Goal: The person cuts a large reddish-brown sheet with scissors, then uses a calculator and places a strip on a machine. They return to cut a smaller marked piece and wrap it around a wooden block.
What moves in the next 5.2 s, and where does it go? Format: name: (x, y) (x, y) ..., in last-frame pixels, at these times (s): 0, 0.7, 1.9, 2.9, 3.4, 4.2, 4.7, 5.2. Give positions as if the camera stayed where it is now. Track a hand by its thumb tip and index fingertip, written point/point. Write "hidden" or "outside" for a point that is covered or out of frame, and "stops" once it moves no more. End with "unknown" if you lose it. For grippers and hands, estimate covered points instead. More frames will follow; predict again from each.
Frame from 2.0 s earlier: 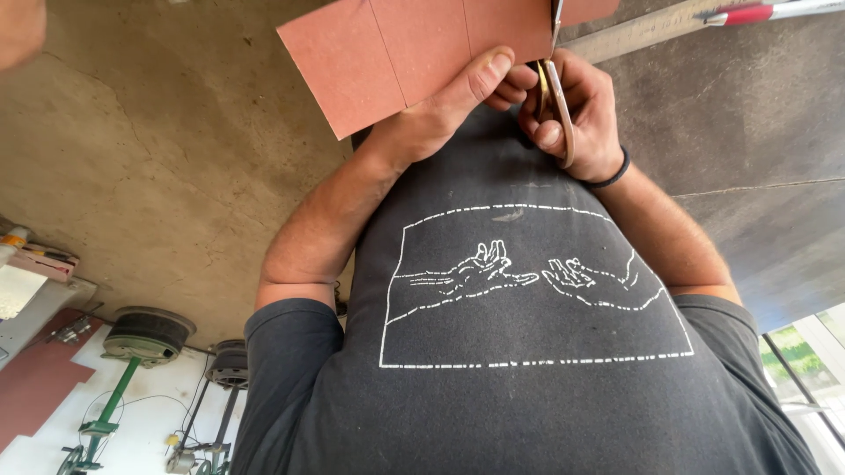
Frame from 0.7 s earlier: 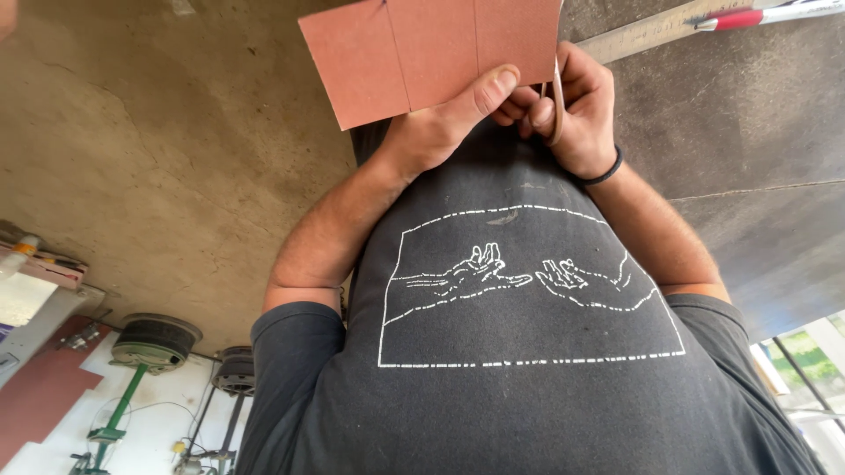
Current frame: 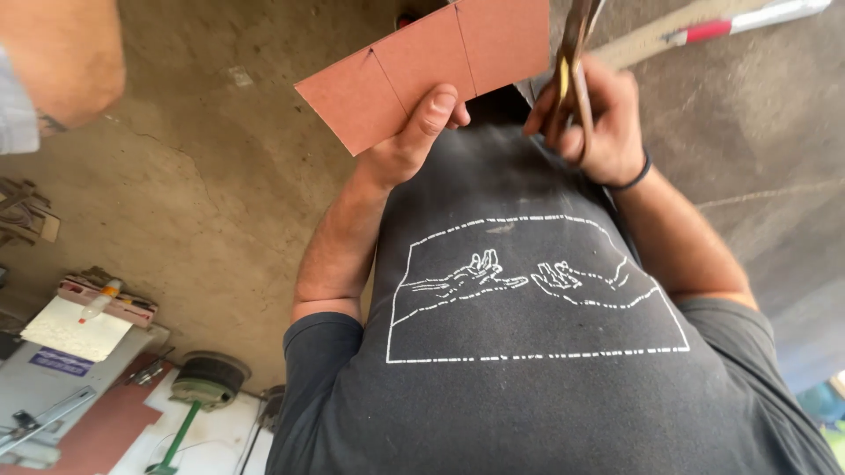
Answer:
brass-handled scissors: (570, 66) (515, 101) (513, 95) (518, 97) (518, 99) (519, 103) (514, 100) (514, 98)
marked reddish-brown card: (429, 66) (452, 35) (455, 34) (449, 58) (441, 70) (445, 75) (442, 76) (436, 73)
left hand: (451, 95)/(459, 122) (480, 61)/(480, 100) (482, 55)/(474, 100) (483, 65)/(475, 110) (477, 66)/(476, 111) (488, 74)/(483, 94) (484, 72)/(477, 109) (479, 68)/(481, 103)
right hand: (563, 151)/(548, 104) (513, 186)/(497, 114) (512, 183)/(498, 112) (513, 187)/(522, 147) (512, 185)/(529, 152) (521, 180)/(516, 143) (512, 178)/(528, 148) (509, 173)/(531, 146)

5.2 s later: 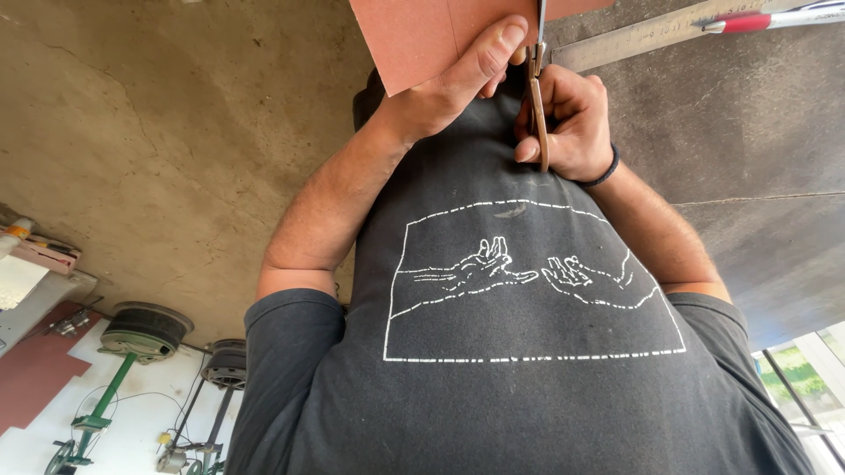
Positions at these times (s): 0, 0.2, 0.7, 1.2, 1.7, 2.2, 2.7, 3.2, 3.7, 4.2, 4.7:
brass-handled scissors: (536, 69) (548, 79) (545, 78) (556, 90) (561, 100) (605, 25) (546, 61) (537, 49) (539, 50) (546, 72) (546, 78)
marked reddish-brown card: (462, 26) (483, 33) (480, 33) (492, 40) (493, 38) (488, 43) outside outside outside outside outside
left hand: (519, 29)/(506, 71) (532, 49)/(499, 97) (534, 49)/(501, 97) (540, 65)/(505, 112) (544, 63)/(508, 115) (477, 101)/(473, 92) outside/(469, 30) outside/(493, 46) outside/(499, 44) (533, 20)/(508, 64) (530, 28)/(508, 69)
right hand: (520, 154)/(543, 125) (538, 158)/(523, 107) (526, 153)/(539, 114) (536, 155)/(533, 111) (537, 113)/(541, 89) (545, 70)/(579, 63) (532, 164)/(536, 103) (527, 157)/(523, 100) (527, 155)/(522, 99) (527, 170)/(521, 98) (528, 171)/(533, 123)

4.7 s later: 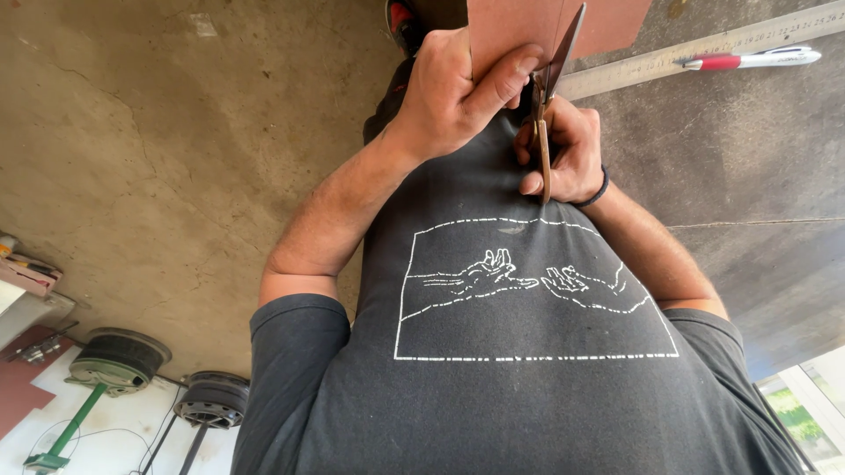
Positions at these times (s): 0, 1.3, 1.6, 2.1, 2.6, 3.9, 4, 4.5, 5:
marked reddish-brown card: (552, 26) (525, 50) (528, 61) (521, 55) (524, 47) (527, 55) (528, 64) stops
left hand: (532, 56)/(511, 93) (491, 18)/(467, 72) (502, 33)/(459, 73) (500, 22)/(466, 76) (506, 14)/(490, 79) (521, 18)/(503, 73) (527, 32)/(505, 77) (522, 25)/(511, 75) (526, 23)/(518, 76)
right hand: (527, 186)/(531, 146) (521, 185)/(531, 155) (530, 184)/(526, 146) (526, 175)/(530, 150) (519, 162)/(539, 146) (527, 165)/(535, 142) (537, 164)/(524, 126) (530, 156)/(539, 135) (525, 157)/(528, 125)

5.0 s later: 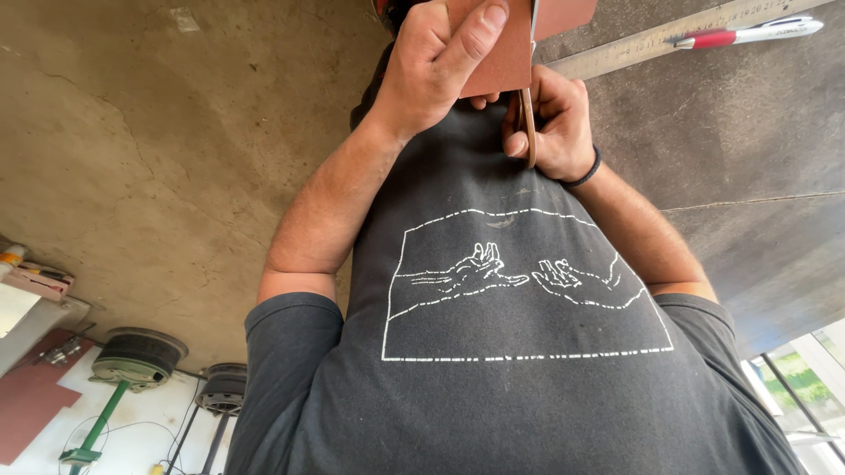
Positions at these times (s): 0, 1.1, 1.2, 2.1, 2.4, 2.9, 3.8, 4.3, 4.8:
brass-handled scissors: (528, 103) outside outside hidden hidden hidden hidden hidden hidden
marked reddish-brown card: (504, 53) outside outside (549, 67) (536, 116) (270, 274) (202, 335) (290, 338) (445, 381)
left hand: (501, 11)/(499, 66) outside outside (530, 73)/(554, 43) (529, 126)/(517, 97) (255, 279)/(262, 232) (211, 346)/(203, 324) (285, 320)/(287, 320) (443, 380)/(438, 383)
right hand: (512, 149)/(515, 113) (605, 56)/(661, 72) (606, 45)/(665, 62) outside (526, 180)/(574, 47) (285, 305)/(214, 252) (213, 339)/(199, 351) (292, 355)/(311, 368) (419, 379)/(428, 392)

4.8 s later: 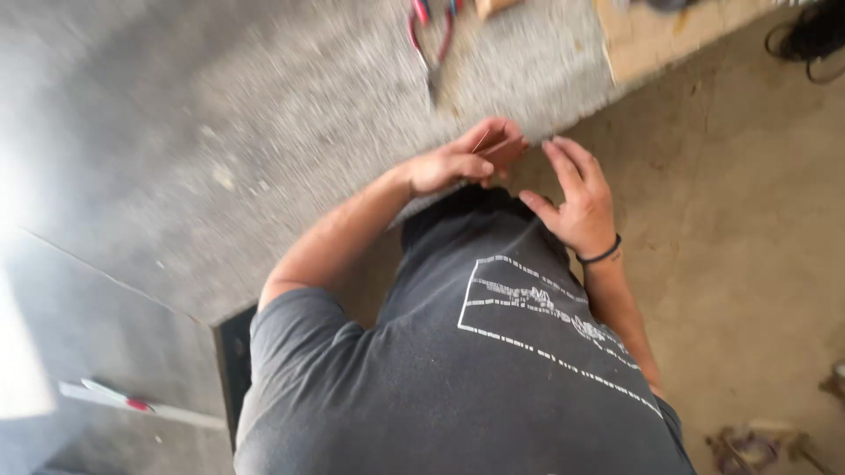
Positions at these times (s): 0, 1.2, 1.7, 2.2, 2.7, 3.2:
marked reddish-brown card: (500, 148) (341, 80) (431, 116) (464, 87) (471, 127) (480, 123)
taped wooden block: (499, 5) hidden (511, 88) (507, 100) (502, 112) (510, 108)
left hand: (489, 172)/(524, 138) (349, 76)/(354, 62) (439, 135)/(446, 91) (469, 90)/(465, 50) (479, 92)/(489, 75) (492, 86)/(503, 82)

